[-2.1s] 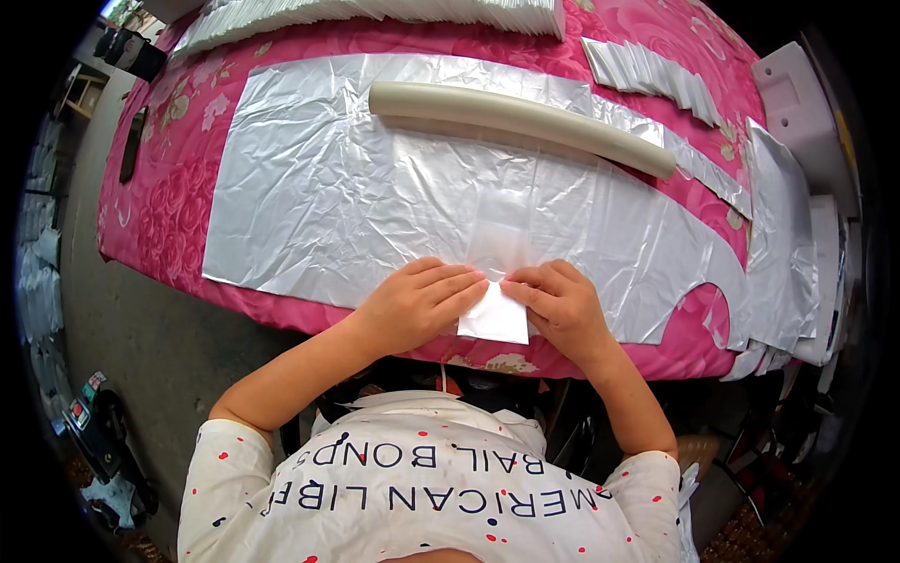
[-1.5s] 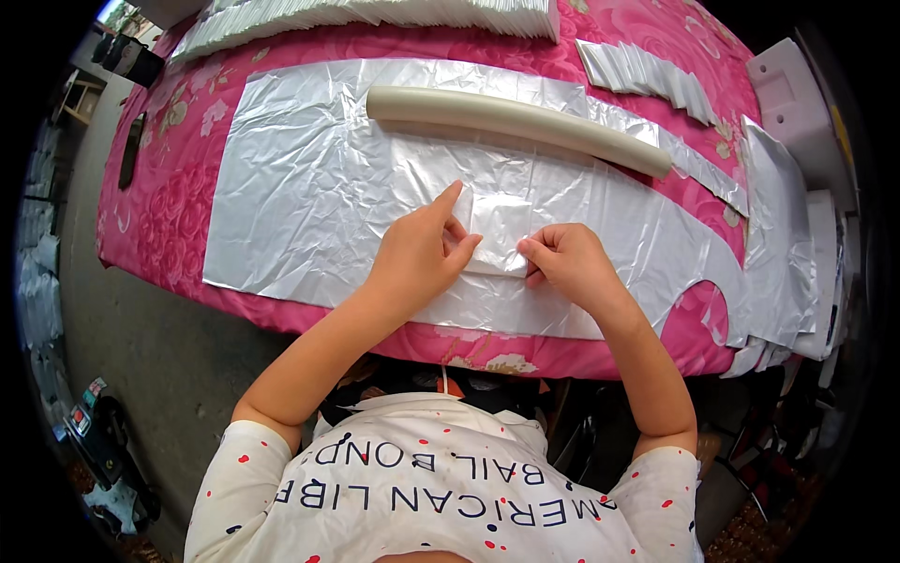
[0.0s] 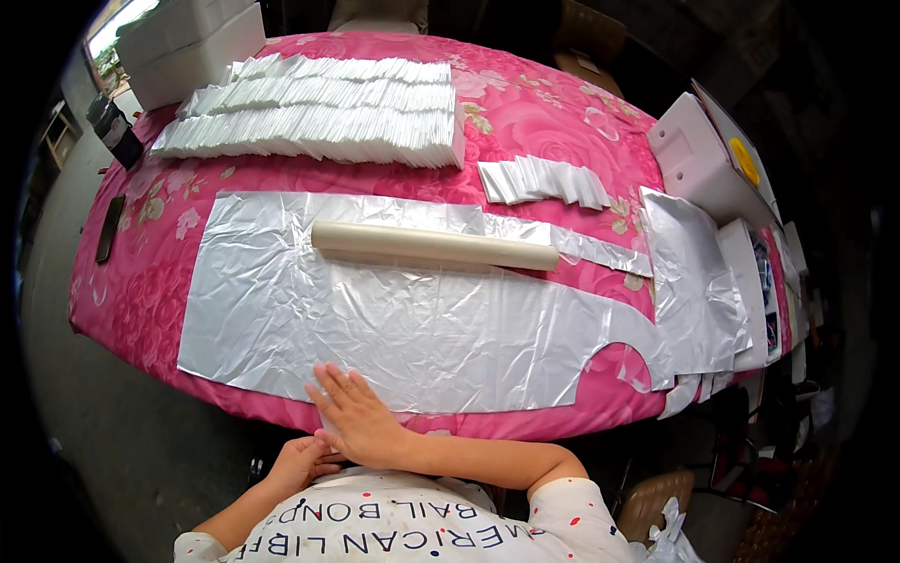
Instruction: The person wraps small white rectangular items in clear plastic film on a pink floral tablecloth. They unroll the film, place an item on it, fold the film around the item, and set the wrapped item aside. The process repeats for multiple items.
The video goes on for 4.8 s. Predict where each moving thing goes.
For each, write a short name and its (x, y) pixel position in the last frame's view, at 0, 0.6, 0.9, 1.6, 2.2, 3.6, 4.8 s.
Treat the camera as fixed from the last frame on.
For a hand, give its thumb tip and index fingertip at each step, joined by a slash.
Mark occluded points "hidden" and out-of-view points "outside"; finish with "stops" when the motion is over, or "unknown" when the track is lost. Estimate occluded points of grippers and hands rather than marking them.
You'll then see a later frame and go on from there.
cream plastic tube: (436, 246) (436, 246) (436, 246) (412, 320) (529, 333) (542, 339) (464, 330)
small folded translucent plastic sheet: (330, 431) (562, 193) (600, 192) stops
translucent white plastic apron sheet: (408, 312) (408, 312) (408, 312) (408, 312) (408, 312) (413, 308) (427, 313)
left hand: (326, 443)/(340, 443) (364, 422)/(369, 400) (366, 416)/(374, 394) (369, 395)/(384, 375) (457, 301)/(483, 275) (264, 259)/(258, 237) (400, 356)/(408, 312)
right hand: (322, 426)/(315, 381) (575, 210)/(575, 207) (605, 196)/(618, 191) (453, 395)/(455, 339) (522, 408)/(544, 357) (531, 397)/(552, 354) (646, 349)/(654, 337)

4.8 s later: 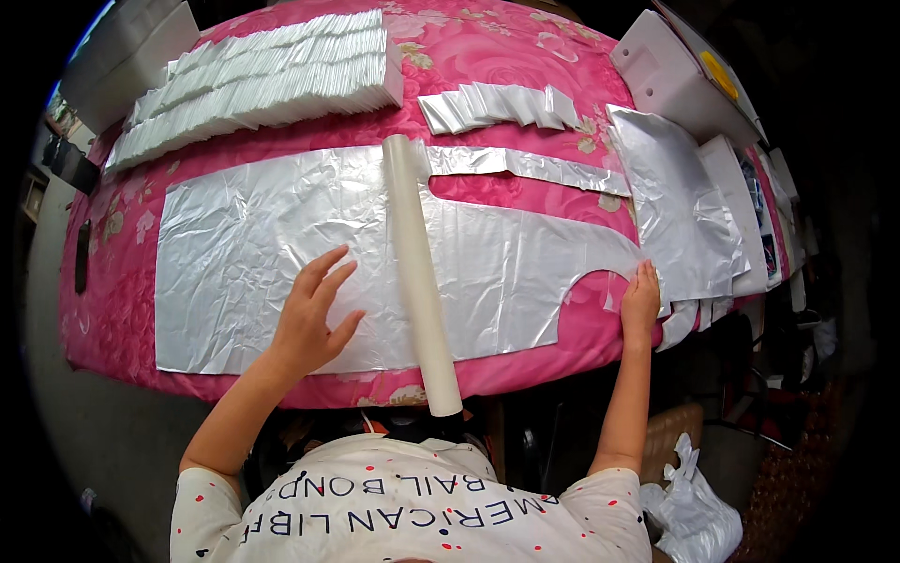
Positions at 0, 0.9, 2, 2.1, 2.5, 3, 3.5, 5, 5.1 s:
cream plastic tube: (419, 274) (421, 272) (429, 282) (428, 281) (411, 283) (249, 293) (191, 298) (308, 351) (308, 351)
translucent white plastic apron sheet: (394, 265) (342, 270) (304, 266) (303, 267) (289, 263) (215, 280) (178, 283) (304, 324) (305, 324)
left hand: (356, 313)/(354, 263) (284, 289)/(289, 292) (395, 317)/(402, 269) (400, 321)/(402, 268) (381, 335)/(369, 272) (172, 385)/(171, 344) (215, 394)/(161, 371) (273, 456)/(314, 417) (273, 456)/(314, 418)
right hand: (634, 276)/(641, 263) (417, 386)/(428, 356) (423, 407)/(447, 404) (422, 409)/(448, 405) (413, 370)/(401, 290) (254, 340)/(229, 302) (159, 293)/(151, 254) (363, 179)/(362, 186) (358, 188)/(356, 197)

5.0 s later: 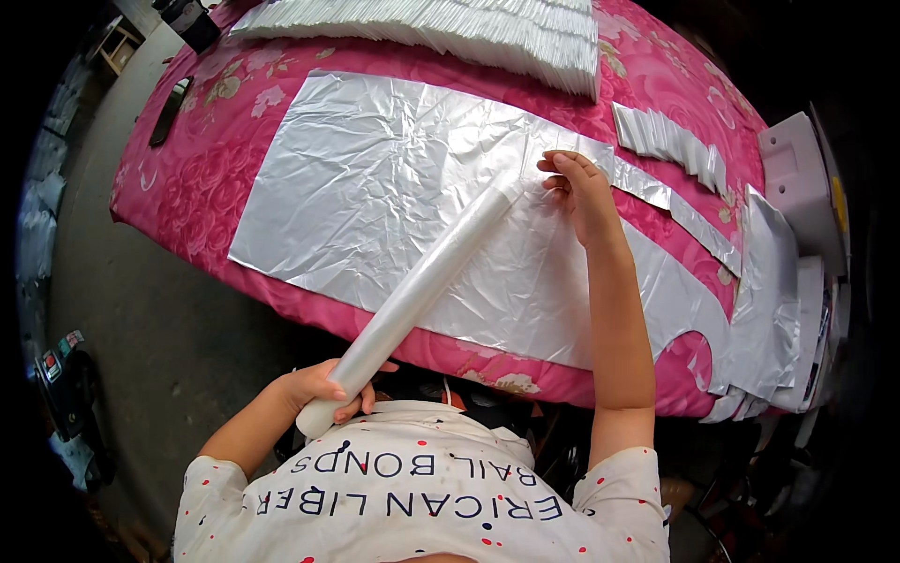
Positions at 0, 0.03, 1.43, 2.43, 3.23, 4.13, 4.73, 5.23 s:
cream plastic tube: (415, 298) (415, 298) (478, 299) (515, 278) (528, 193) (539, 156) stops
translucent white plastic apron sheet: (439, 274) (439, 274) (514, 255) (512, 241) (494, 261) (492, 289) (511, 238) (506, 240)
left hand: (341, 398)/(392, 367) (341, 398)/(391, 368) (405, 293)/(427, 261) (463, 402)/(497, 342) (459, 388)/(496, 360) (455, 347)/(483, 295) (485, 331)/(498, 261) (477, 306)/(492, 263)
right hand: (551, 157)/(541, 161) (543, 163)/(533, 169) (582, 167)/(583, 174) (529, 301)/(533, 261) (537, 212)/(532, 177) (511, 324)/(500, 300) (516, 267)/(519, 277) (514, 282)/(513, 238)

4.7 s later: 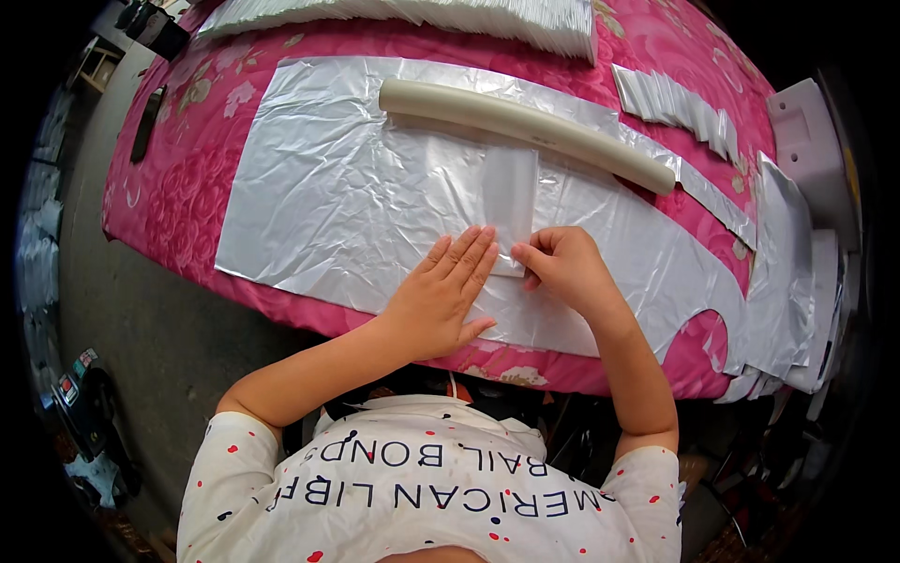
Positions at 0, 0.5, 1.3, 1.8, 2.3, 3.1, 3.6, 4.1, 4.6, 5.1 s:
translucent white plastic apron sheet: (508, 218) (503, 221) (491, 285) (496, 245) (505, 251) (476, 218) (380, 356) (725, 134) (707, 127) hidden
bunch of folded white plastic packets: (678, 107) (678, 107) (678, 107) (678, 107) (678, 107) (678, 107) (678, 107) (678, 107) (665, 117) (645, 98)
left hand: (486, 321)/(495, 245) (476, 294)/(489, 247) (456, 346)/(483, 308) (467, 254)/(455, 198) (516, 301)/(508, 214) (394, 348)/(408, 342) (373, 354)/(372, 347) (609, 127)/(589, 106) (642, 85)/(633, 98) (659, 100)/(642, 97)
right hand: (515, 250)/(520, 260) (515, 266)/(510, 219) (515, 319)/(499, 298) (517, 255)/(519, 268) (517, 250)/(520, 269) (436, 241)/(451, 189) (382, 352)/(373, 329) (735, 142)/(732, 141) (702, 126)/(704, 136) (653, 107)/(662, 105)

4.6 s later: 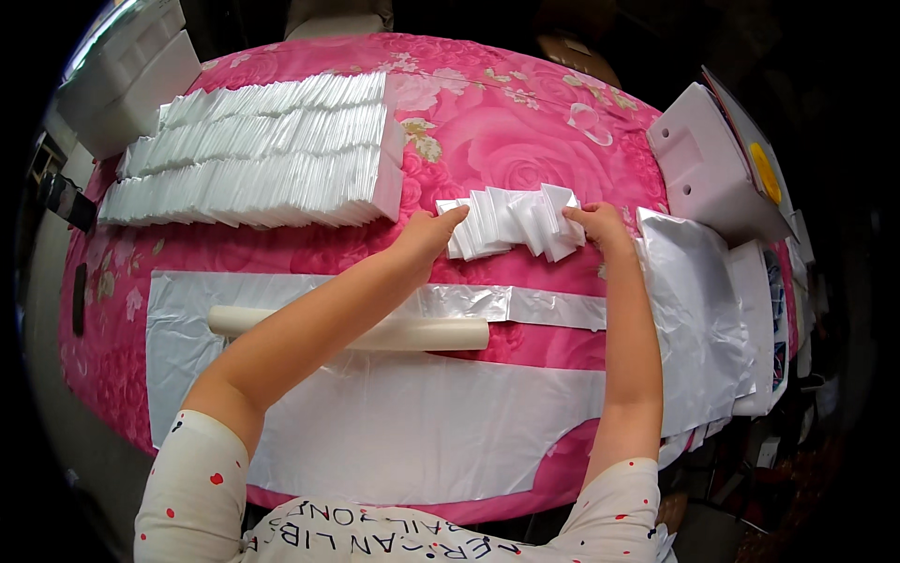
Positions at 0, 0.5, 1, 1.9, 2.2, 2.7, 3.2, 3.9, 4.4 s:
bunch of folded white plastic packets: (509, 222) (473, 220) (390, 420) (375, 440) (388, 425) (417, 429) (420, 436) (428, 440) (444, 439)
left hand: (465, 208)/(463, 220) (482, 222)/(470, 220) (399, 464)/(370, 378) (404, 445)/(367, 380) (401, 446)/(358, 365) (416, 491)/(363, 378) (420, 458)/(363, 382) (422, 462)/(409, 414) (423, 478)/(400, 386)
right hand: (561, 210)/(570, 216) (483, 227)/(502, 213) (391, 456)/(422, 353) (404, 449)/(356, 392) (411, 439)/(393, 374) (426, 442)/(449, 368) (434, 449)/(467, 380) (402, 493)/(456, 446) (434, 497)/(503, 414)

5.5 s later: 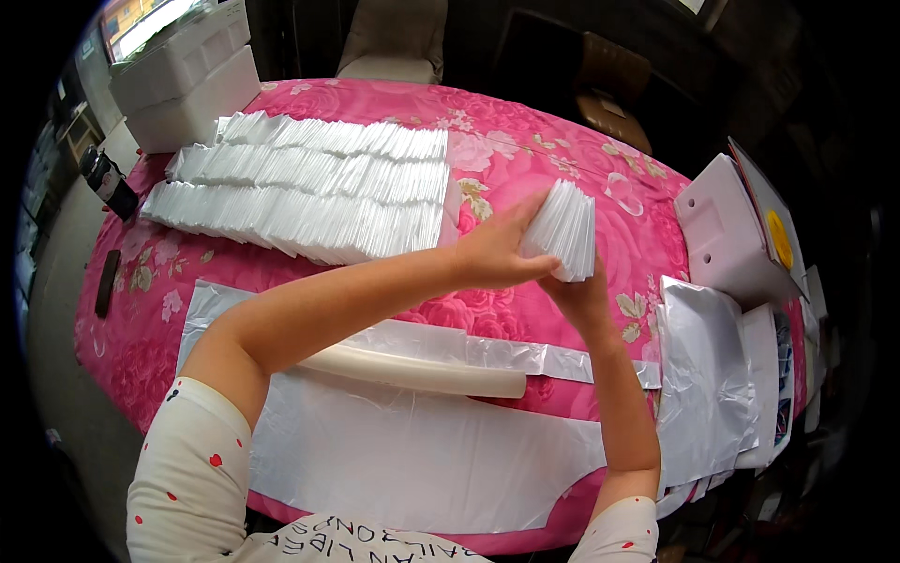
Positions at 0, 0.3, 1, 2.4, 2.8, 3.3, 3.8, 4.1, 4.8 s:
bunch of folded white plastic packets: (561, 229) (505, 160) (459, 161) (462, 161) (460, 163) (460, 163) (460, 163) (460, 163) (471, 160)
left hand: (553, 267)/(548, 188) (509, 138)/(522, 153) (477, 102)/(455, 111) (438, 143)/(418, 127) (377, 169)/(365, 150) (298, 199)/(302, 176) (233, 326)/(233, 281) (219, 375)/(218, 330) (220, 394)/(205, 351)
right hand: (530, 269)/(556, 227) (491, 191)/(504, 156) (451, 194)/(472, 144) (472, 202)/(486, 168) (442, 229)/(458, 213) (465, 199)/(444, 190) (477, 253)/(497, 238) (541, 209)/(550, 217) (511, 167)/(524, 174)

